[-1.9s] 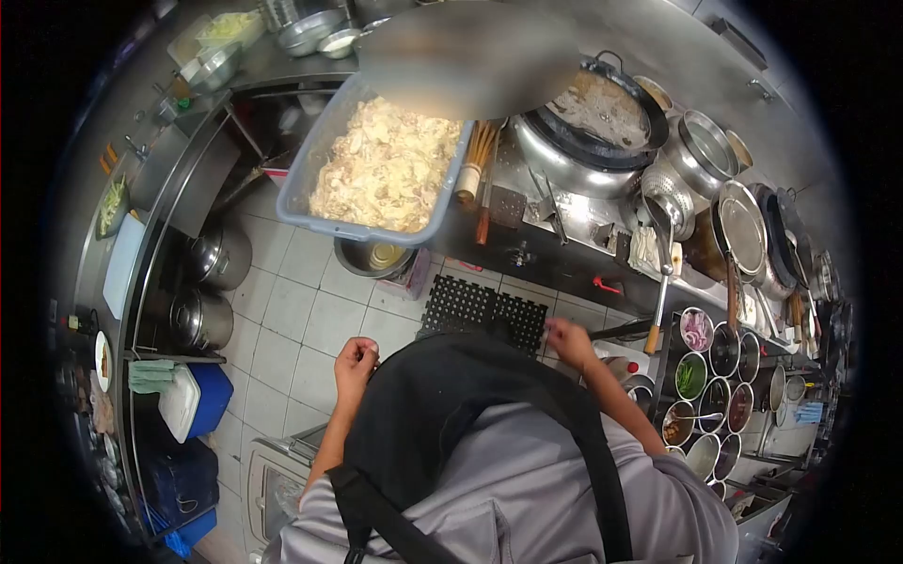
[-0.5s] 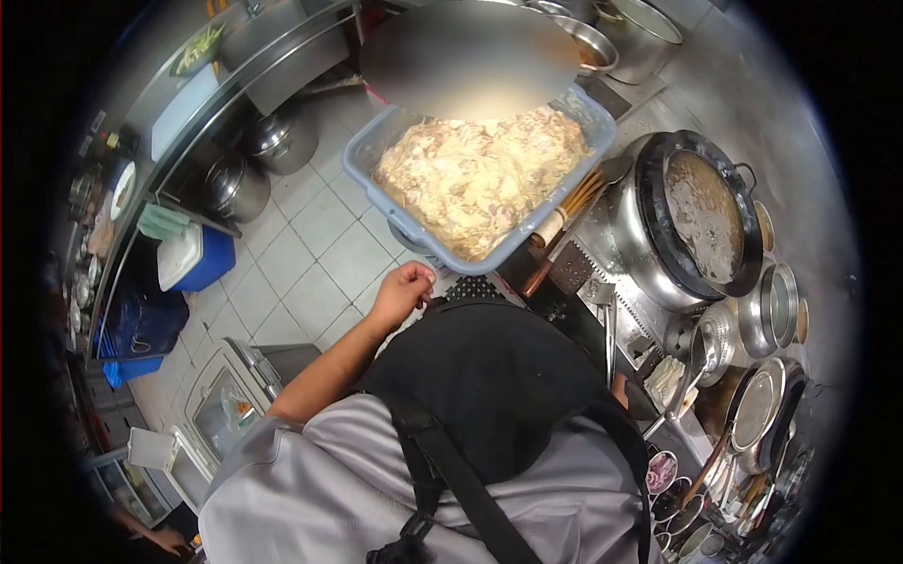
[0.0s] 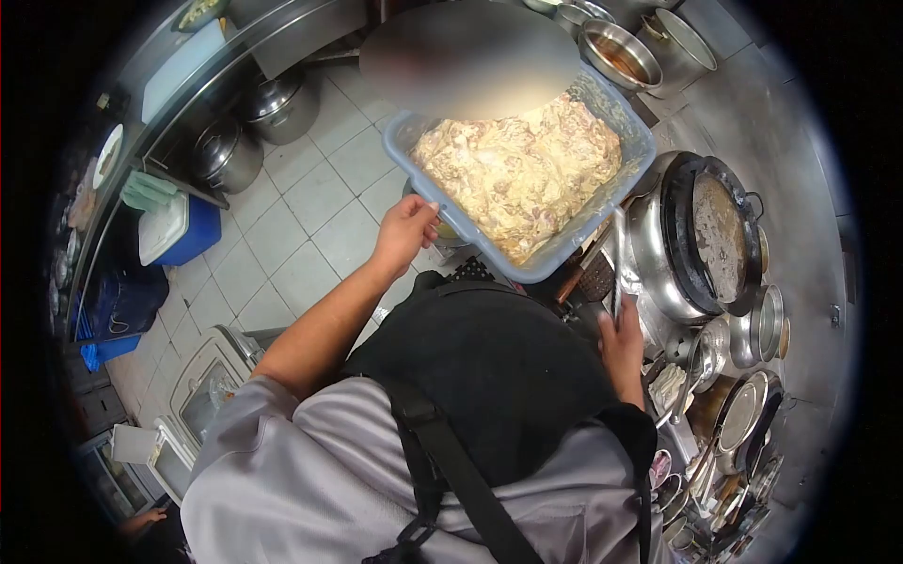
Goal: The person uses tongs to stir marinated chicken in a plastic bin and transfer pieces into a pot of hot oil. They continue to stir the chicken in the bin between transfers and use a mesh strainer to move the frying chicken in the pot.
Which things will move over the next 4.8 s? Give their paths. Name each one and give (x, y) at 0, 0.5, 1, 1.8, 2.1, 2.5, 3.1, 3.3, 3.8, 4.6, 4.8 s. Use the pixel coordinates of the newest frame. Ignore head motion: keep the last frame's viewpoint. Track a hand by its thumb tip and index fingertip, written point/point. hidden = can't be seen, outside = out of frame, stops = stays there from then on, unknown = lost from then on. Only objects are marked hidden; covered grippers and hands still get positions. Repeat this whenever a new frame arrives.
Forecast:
metal tongs: (619, 268) (545, 199) (537, 195) (578, 205) (620, 150) (541, 235) (563, 223) (564, 222) (607, 168) (629, 189) (639, 223)
left hand: (434, 205)/(435, 211) (435, 204)/(432, 209) (436, 205)/(433, 211) (436, 205)/(431, 210) (436, 205)/(432, 209) (437, 204)/(434, 207) (437, 204)/(432, 208) (437, 204)/(432, 208) (437, 204)/(433, 207) (437, 206)/(434, 214) (460, 237)/(455, 251)
right hand: (605, 317)/(614, 301) (584, 229)/(587, 215) (575, 209)/(574, 207) (614, 213)/(611, 209) (651, 178)/(652, 167) (569, 243)/(568, 240) (594, 229)/(596, 222) (592, 228)/(590, 220) (647, 195)/(647, 182) (626, 230)/(638, 215) (618, 271)/(628, 255)

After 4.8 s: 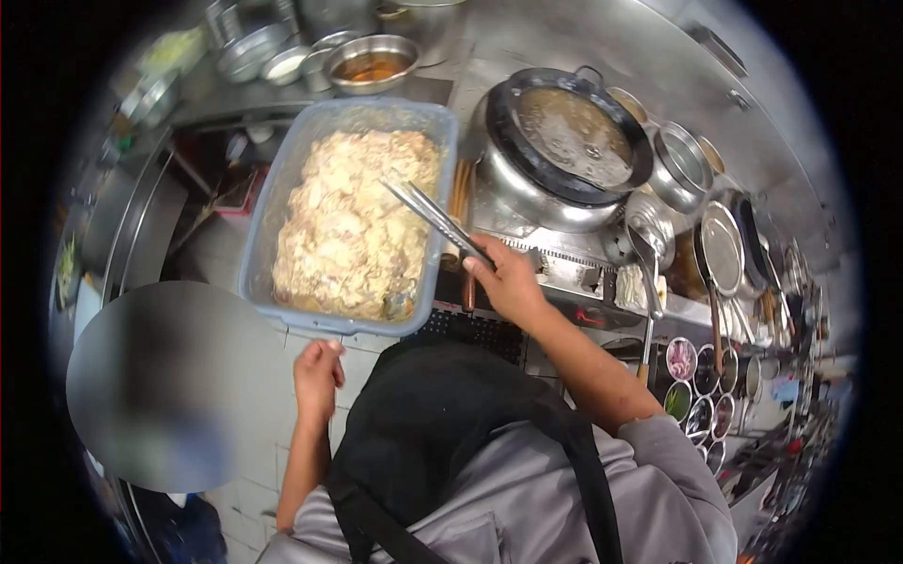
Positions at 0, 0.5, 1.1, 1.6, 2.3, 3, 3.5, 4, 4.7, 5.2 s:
metal tongs: (440, 223) (433, 257) (372, 271) (369, 270) stops
fine mesh strainer with metal handle: (724, 254) (724, 254) (724, 254) (738, 251) (636, 118) (579, 127) (650, 109) (630, 153) (645, 113) (626, 119)
left hand: (336, 342)/(341, 354) (461, 285)/(471, 281) (391, 303)/(392, 310) (386, 305)/(387, 304) stops
right hand: (470, 267)/(471, 244) (485, 324)/(479, 276) (695, 311)/(705, 294) (735, 327)/(732, 322) (674, 201)/(670, 194) (661, 221)/(652, 216) (711, 191)/(708, 179) (719, 227)/(708, 219) (693, 215)/(686, 208) (666, 203)/(662, 193)

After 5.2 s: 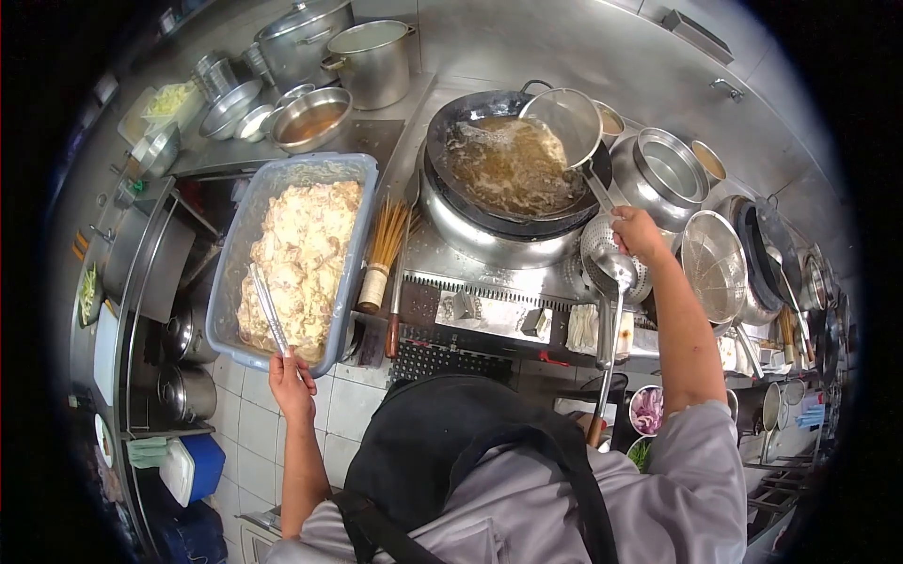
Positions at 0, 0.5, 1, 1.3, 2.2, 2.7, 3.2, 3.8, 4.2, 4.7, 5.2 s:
metal tongs: (272, 317) (272, 315) (273, 318) (274, 316) (285, 314) (283, 344) (292, 336) (294, 291) (285, 270) (256, 295) (300, 249)
fine mesh strainer with metal handle: (563, 133) (493, 148) (637, 128) (648, 188) (715, 279) stops
left hand: (285, 350)/(294, 354) (286, 350)/(294, 356) (287, 349)/(294, 354) (287, 351)/(294, 352) (291, 356)/(305, 350) (300, 377)/(311, 370) (302, 396)/(310, 371) (333, 458)/(329, 460) (375, 498)/(371, 500) (313, 467)/(313, 468) (311, 463)/(309, 462)
right hand: (612, 226)/(610, 215) (572, 245)/(565, 238) (675, 274)/(672, 258) (693, 291)/(693, 272) (524, 423)/(531, 404) (374, 427)/(374, 398) (310, 383)/(314, 357) (319, 293)/(312, 276) (310, 259)/(310, 255) (273, 292)/(274, 285) (320, 261)/(323, 250)

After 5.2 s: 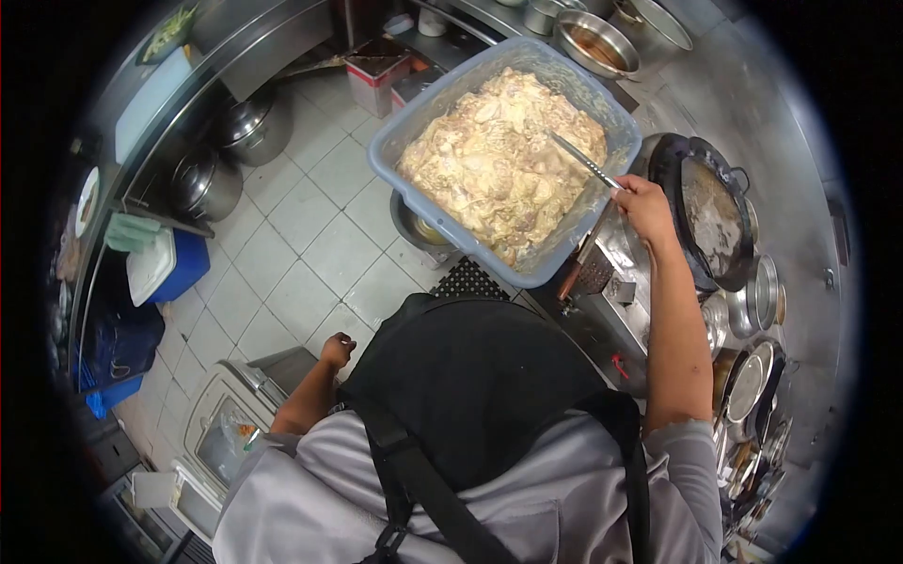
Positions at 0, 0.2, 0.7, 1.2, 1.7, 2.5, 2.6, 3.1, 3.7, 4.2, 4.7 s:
metal tongs: (588, 164) (589, 181) (583, 171) (586, 161) (649, 262) (632, 290) (612, 314) (548, 216) (544, 222) stops
left hand: (354, 342)/(348, 339) (353, 328)/(347, 326) (369, 330)/(364, 325) (359, 337)/(353, 331) (375, 328)/(370, 318) (625, 342)/(625, 332) (616, 339)/(616, 336) (536, 260)/(533, 267) stops
right hand: (610, 195)/(610, 185) (612, 207)/(615, 200) (603, 187)/(607, 196) (603, 192)/(601, 184) (649, 313)/(639, 305) (627, 347)/(634, 322) (615, 364)/(627, 332) (567, 429)/(565, 422) (569, 425)/(571, 416) (551, 429)/(555, 420) (548, 430)/(551, 424)

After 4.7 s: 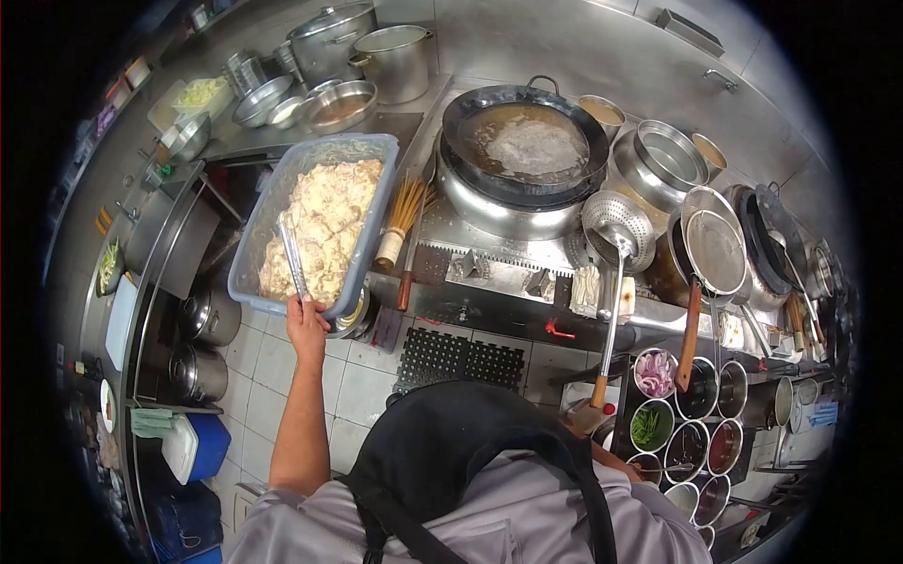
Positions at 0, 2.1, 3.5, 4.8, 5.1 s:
metal tongs: (295, 265) (290, 275) (292, 266) (277, 276) (279, 251)
left hand: (306, 295)/(313, 300) (304, 298)/(312, 305) (300, 293)/(310, 292) (288, 292)/(294, 289) (296, 270)/(298, 266)
right hand: (538, 432)/(542, 425) (559, 338)/(559, 329) (569, 335)/(576, 336) (532, 359)/(534, 362) (420, 295)/(420, 282)

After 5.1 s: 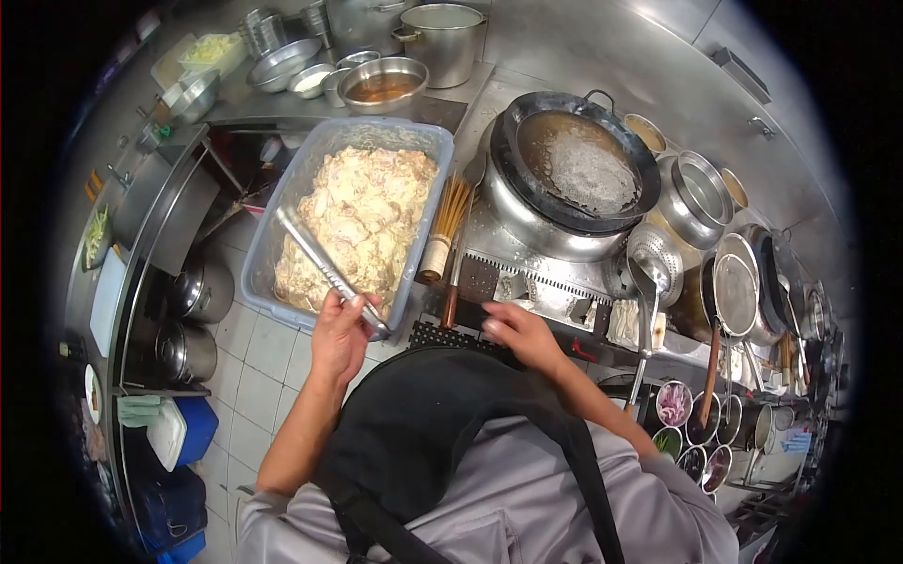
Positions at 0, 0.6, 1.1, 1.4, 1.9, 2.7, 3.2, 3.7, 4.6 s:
metal tongs: (332, 272) (351, 262) (344, 247) (334, 242) (331, 239) (355, 216) (379, 190) (603, 132) (635, 165)
marinated chicken piece: hidden hidden hidden hidden hidden (325, 219) (338, 187) (539, 111) (595, 155)
left hand: (357, 299)/(356, 292) (357, 332)/(362, 319) (285, 345)/(289, 343) (291, 351)/(295, 349) (288, 351)/(293, 349) (281, 341)/(286, 338) (285, 354)/(289, 352) (305, 321)/(305, 323) (304, 317)/(306, 324)
right hand: (491, 330)/(487, 313) (371, 312)/(370, 291) (375, 257)/(375, 243) (367, 250)/(367, 237) (362, 247)/(357, 227) (385, 222)/(385, 208) (407, 199)/(409, 191) (629, 161)/(630, 145) (661, 186)/(660, 181)

